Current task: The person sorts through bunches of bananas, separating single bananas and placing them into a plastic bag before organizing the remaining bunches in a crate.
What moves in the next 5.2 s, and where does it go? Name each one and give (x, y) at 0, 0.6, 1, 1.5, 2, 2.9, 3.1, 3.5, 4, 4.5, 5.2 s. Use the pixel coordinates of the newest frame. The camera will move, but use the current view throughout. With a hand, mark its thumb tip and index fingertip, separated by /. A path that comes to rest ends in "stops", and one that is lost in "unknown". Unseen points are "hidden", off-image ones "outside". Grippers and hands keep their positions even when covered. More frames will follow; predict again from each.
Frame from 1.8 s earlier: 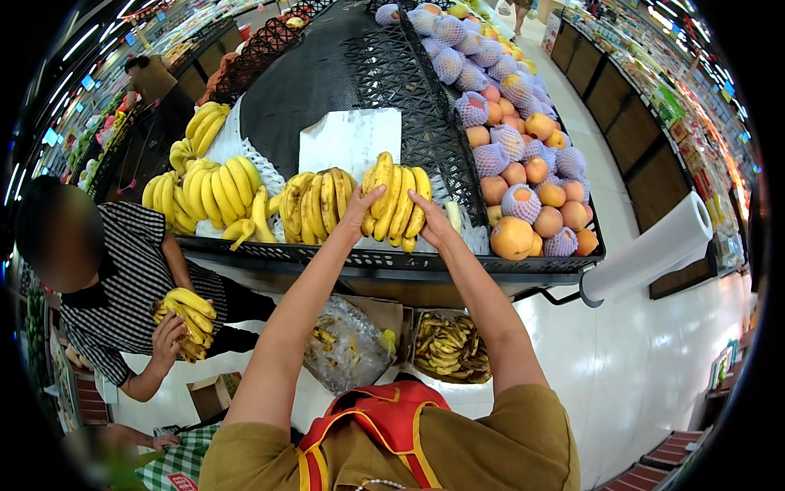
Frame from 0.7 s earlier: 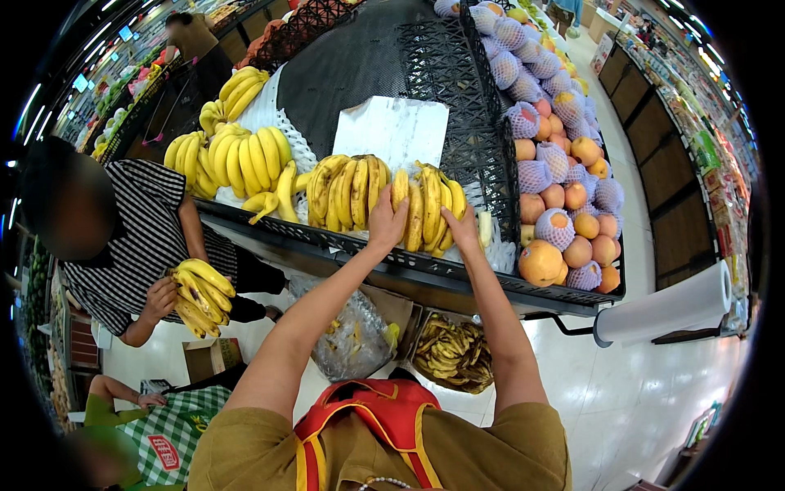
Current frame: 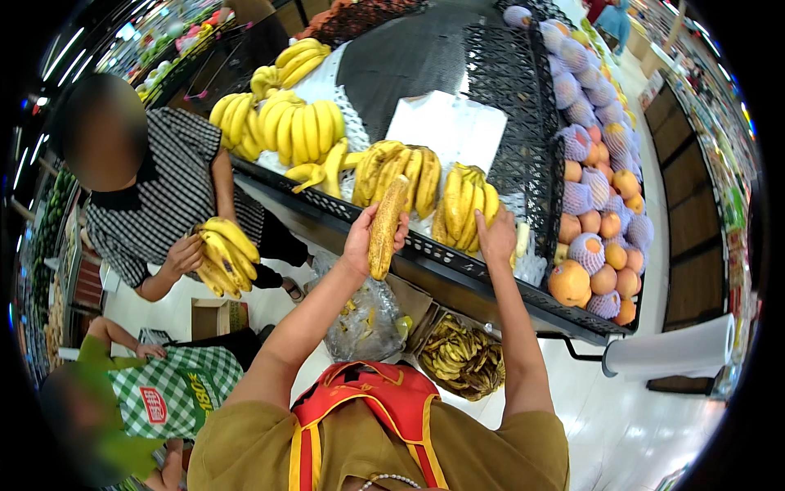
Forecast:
brown-speckled single banana: (386, 226) (285, 279) (226, 349) (180, 394) (177, 395) hidden hidden hidden hidden hidden hidden
clear plastic produce bag: hidden hidden hidden hidden hidden hidden hidden hidden hidden (686, 381) (589, 361)
left hand: (376, 202)/(404, 204) (276, 251)/(310, 261) (211, 341)/(227, 331) (173, 403)/(175, 391) (168, 403)/(169, 391) (204, 382)/(211, 381) (235, 365)/(240, 364) (280, 339)/(282, 337) (539, 310)/(555, 299) (689, 386)/(723, 359) (701, 371)/(716, 341)
right hand: (478, 214)/(504, 204) (494, 206)/(506, 192) (495, 202)/(505, 187) (496, 199)/(506, 183) (500, 202)/(508, 190) (500, 205)/(506, 192) (500, 208)/(506, 196) (514, 261)/(519, 253) (703, 357)/(708, 357) (686, 400)/(686, 396) (612, 390)/(603, 393)

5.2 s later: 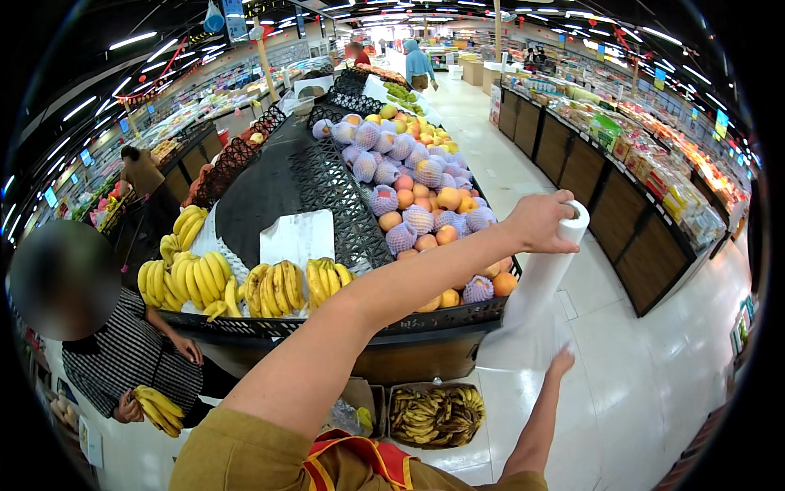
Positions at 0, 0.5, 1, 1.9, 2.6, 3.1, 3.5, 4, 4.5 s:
clear plastic produce bag: (525, 344) (497, 444) (378, 433) (235, 416) (224, 409) (219, 409) (234, 408) (247, 410) (249, 426)
left hand: (573, 252)/(570, 220) (569, 255)/(568, 199) (374, 417)/(393, 370) (237, 428)/(231, 410) (211, 410)/(219, 401) (200, 411)/(205, 401) (213, 426)/(223, 420) (222, 431)/(243, 437) (223, 439)/(223, 442)
right hand: (567, 345)/(563, 354) (494, 468)/(495, 474) (376, 423)/(378, 415) (225, 379)/(220, 378) (263, 430)/(275, 429) (266, 430)/(270, 426) (254, 395)/(256, 389) (249, 404)/(250, 400) (252, 407)/(257, 408)

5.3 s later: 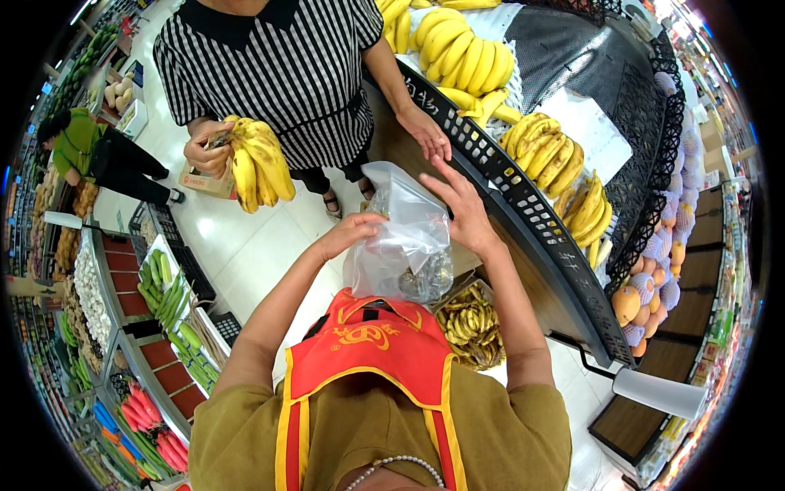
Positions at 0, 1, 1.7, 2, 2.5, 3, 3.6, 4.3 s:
clear plastic produce bag: (402, 233) (399, 216) (383, 232) (379, 238) (353, 235) (340, 232) (324, 226) (309, 202)
left hand: (375, 232)/(387, 228) (354, 191)/(361, 195) (379, 236)/(371, 233) (368, 228)/(379, 232) (286, 206)/(295, 215) (268, 204)/(278, 207) (259, 208)/(269, 209) (254, 213)/(261, 216)
right hand: (438, 215)/(430, 180) (456, 210)/(457, 200) (391, 231)/(395, 232) (378, 233)/(383, 234) (404, 207)/(402, 214) (383, 180)/(373, 187) (369, 167)/(357, 174) (366, 155)/(355, 157)

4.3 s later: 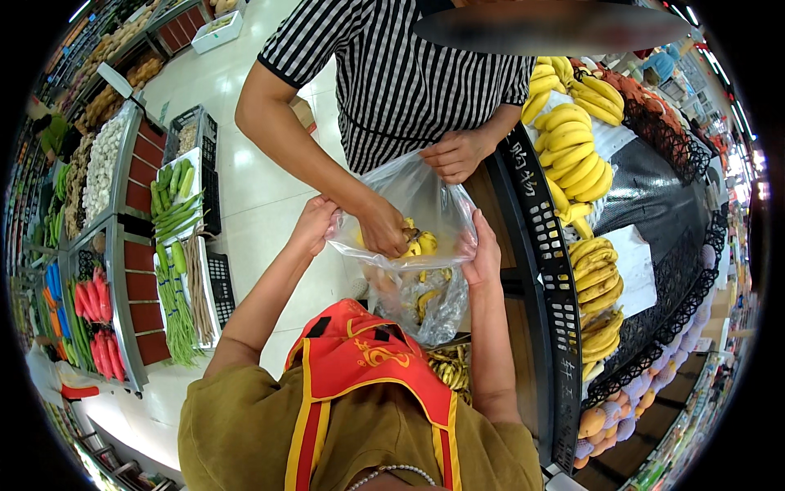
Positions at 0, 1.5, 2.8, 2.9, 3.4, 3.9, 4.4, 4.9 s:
left hand: (338, 199)/(344, 205) (348, 193)/(358, 194) (389, 316)/(391, 314) (390, 317)/(392, 316) (403, 306)/(402, 303) (418, 293)/(417, 299) (416, 303)/(411, 300) (410, 284)/(415, 298)
right hand: (478, 211)/(464, 205) (478, 209)/(465, 200) (414, 309)/(418, 311) (414, 310)/(418, 312) (421, 306)/(422, 306) (415, 312)/(410, 306) (412, 317)/(421, 310) (411, 316)/(418, 313)

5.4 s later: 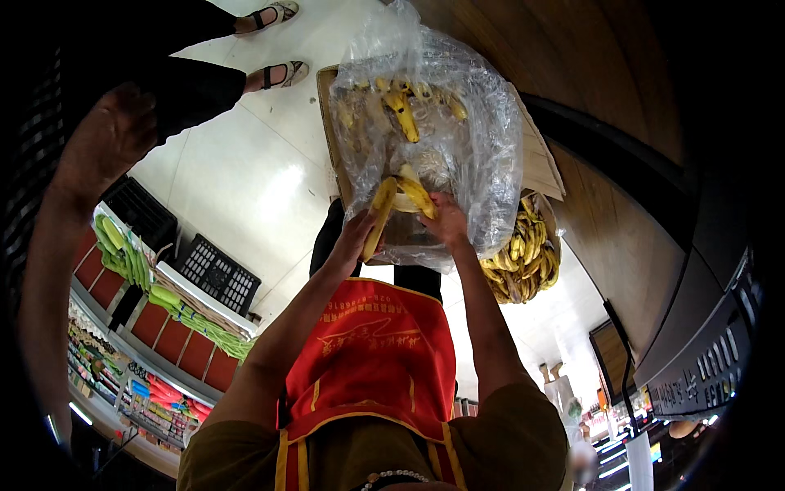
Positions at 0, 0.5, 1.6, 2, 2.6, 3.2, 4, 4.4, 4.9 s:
single yellow banana: (379, 216) (417, 186) (405, 167) stops
split yellow banana: (417, 196) (402, 178) (412, 189) stops
left hand: (373, 210)/(386, 218) (415, 204)/(405, 180) (390, 103)/(382, 95) (387, 93)/(369, 71) (403, 146)/(396, 123) (386, 78)/(378, 77) (404, 87)/(409, 66) (390, 86)/(385, 70) (377, 109)/(378, 93)
right hand: (424, 211)/(435, 193) (442, 129)/(454, 114) (409, 92)/(424, 70) (424, 115)/(429, 94) (424, 165)/(428, 150) (448, 110)/(461, 106) (421, 138)/(429, 132) (429, 91)/(435, 92) (422, 90)/(429, 73)

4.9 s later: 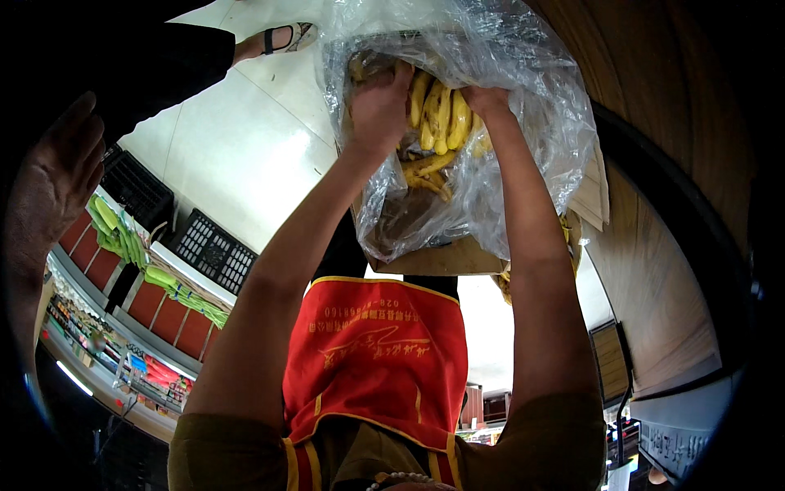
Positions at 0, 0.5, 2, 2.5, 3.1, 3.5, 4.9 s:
large yellow banana bunch: (442, 113) (444, 115) (458, 148) (439, 175) (385, 357) outside hidden
left hand: (405, 93)/(408, 72) (404, 121)/(406, 98) (447, 105)/(455, 95) (438, 147)/(453, 142) (348, 389)/(385, 387) outside unknown
right hand: (459, 72)/(469, 51) (459, 55)/(472, 35) (467, 140)/(466, 116) (455, 189)/(457, 166) (401, 362)/(405, 346) (450, 487)/(458, 482) unknown

